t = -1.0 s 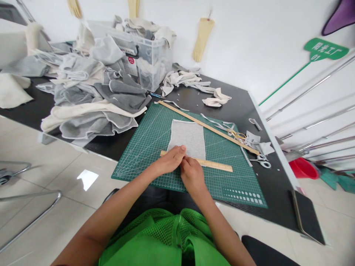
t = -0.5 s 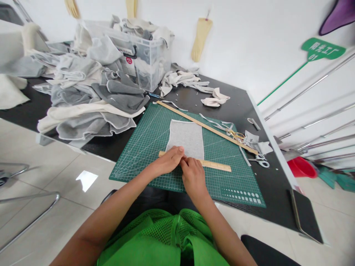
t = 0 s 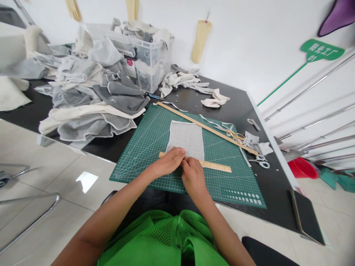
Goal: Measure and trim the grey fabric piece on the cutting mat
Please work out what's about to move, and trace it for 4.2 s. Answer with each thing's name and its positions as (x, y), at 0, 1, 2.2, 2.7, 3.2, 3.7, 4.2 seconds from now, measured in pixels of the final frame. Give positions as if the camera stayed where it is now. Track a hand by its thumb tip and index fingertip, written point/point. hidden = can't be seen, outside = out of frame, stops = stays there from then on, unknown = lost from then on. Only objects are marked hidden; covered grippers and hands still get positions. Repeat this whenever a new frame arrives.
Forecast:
left hand: (186, 150)/(185, 160) (183, 161)/(186, 162) (175, 156)/(176, 156) (159, 161)/(166, 161) (161, 161)/(167, 159) stops
right hand: (185, 165)/(179, 163) (188, 164)/(184, 166) (182, 178)/(187, 166) stops

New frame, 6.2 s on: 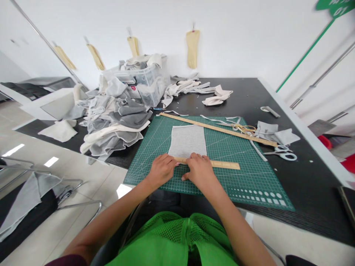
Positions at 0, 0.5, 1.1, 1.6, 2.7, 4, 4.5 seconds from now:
pink tailor's chalk: hidden hidden hidden hidden hidden (165, 161) (187, 155)
left hand: (176, 163)/(177, 165) (178, 164)/(180, 165) (181, 165)/(182, 166) (179, 165)/(178, 165) (182, 166)/(182, 166) (161, 162)/(164, 163) (188, 154)/(187, 157)

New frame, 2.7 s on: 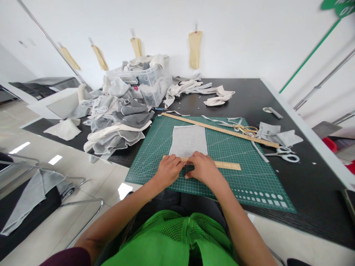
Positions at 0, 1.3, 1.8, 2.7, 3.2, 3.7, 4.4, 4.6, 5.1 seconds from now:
pink tailor's chalk: hidden (166, 161) (187, 155) (188, 158) (188, 156) (205, 146) hidden hidden hidden
left hand: (183, 165)/(183, 166) (163, 161)/(165, 162) (189, 154)/(188, 157) (189, 158)/(190, 161) (190, 159)/(190, 158) (189, 163)/(195, 167) (206, 182)/(196, 164) (210, 191)/(199, 167) (207, 196)/(196, 164)
right hand: (187, 177)/(189, 165) (187, 176)/(189, 165) (187, 178)/(188, 163) (196, 152)/(196, 149) (190, 160)/(189, 157) (208, 140)/(207, 141) (208, 162)/(205, 161) stops

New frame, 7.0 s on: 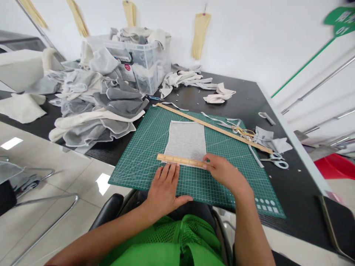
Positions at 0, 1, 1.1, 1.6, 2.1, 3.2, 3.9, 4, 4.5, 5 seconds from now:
short wooden ruler: (197, 164) (199, 165) (199, 164) (198, 165) (199, 165) (201, 165) (203, 165) stops
left hand: (192, 197)/(179, 166) (203, 184)/(196, 159) (204, 186)/(199, 160) (202, 185)/(200, 163) stops
right hand: (206, 165)/(204, 163) (211, 167)/(210, 166) (211, 167)/(210, 166) (212, 167)/(210, 165) (213, 167)/(211, 166) (215, 169)/(214, 167) (218, 169)/(216, 167) stops

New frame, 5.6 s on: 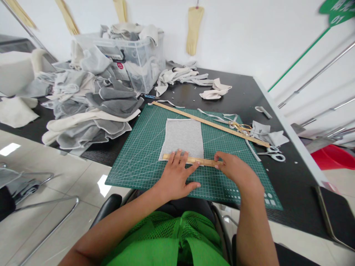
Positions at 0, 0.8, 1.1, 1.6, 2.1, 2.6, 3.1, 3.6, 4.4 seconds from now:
pink tailor's chalk: hidden hidden hidden hidden hidden (211, 149) (147, 189) (120, 252) (171, 135)
right hand: (218, 165)/(216, 163) (214, 161)/(215, 163) (214, 161)/(216, 163) (205, 156)/(201, 150) (209, 153)/(209, 147) (205, 151)/(207, 138) (140, 189)/(140, 185) outside/(100, 249) (167, 137)/(174, 137)

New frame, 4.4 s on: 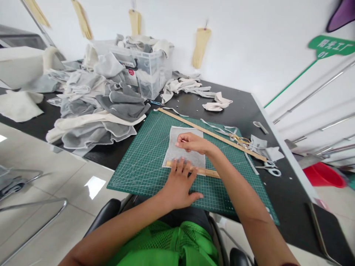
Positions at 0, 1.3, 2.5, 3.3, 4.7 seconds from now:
pink tailor's chalk: (177, 143) (179, 153) (170, 152) (174, 150) (163, 163)
right hand: (174, 145)/(180, 146) (177, 160)/(176, 159) (170, 154)/(166, 152) (171, 152)/(170, 151) (171, 162)/(164, 168)

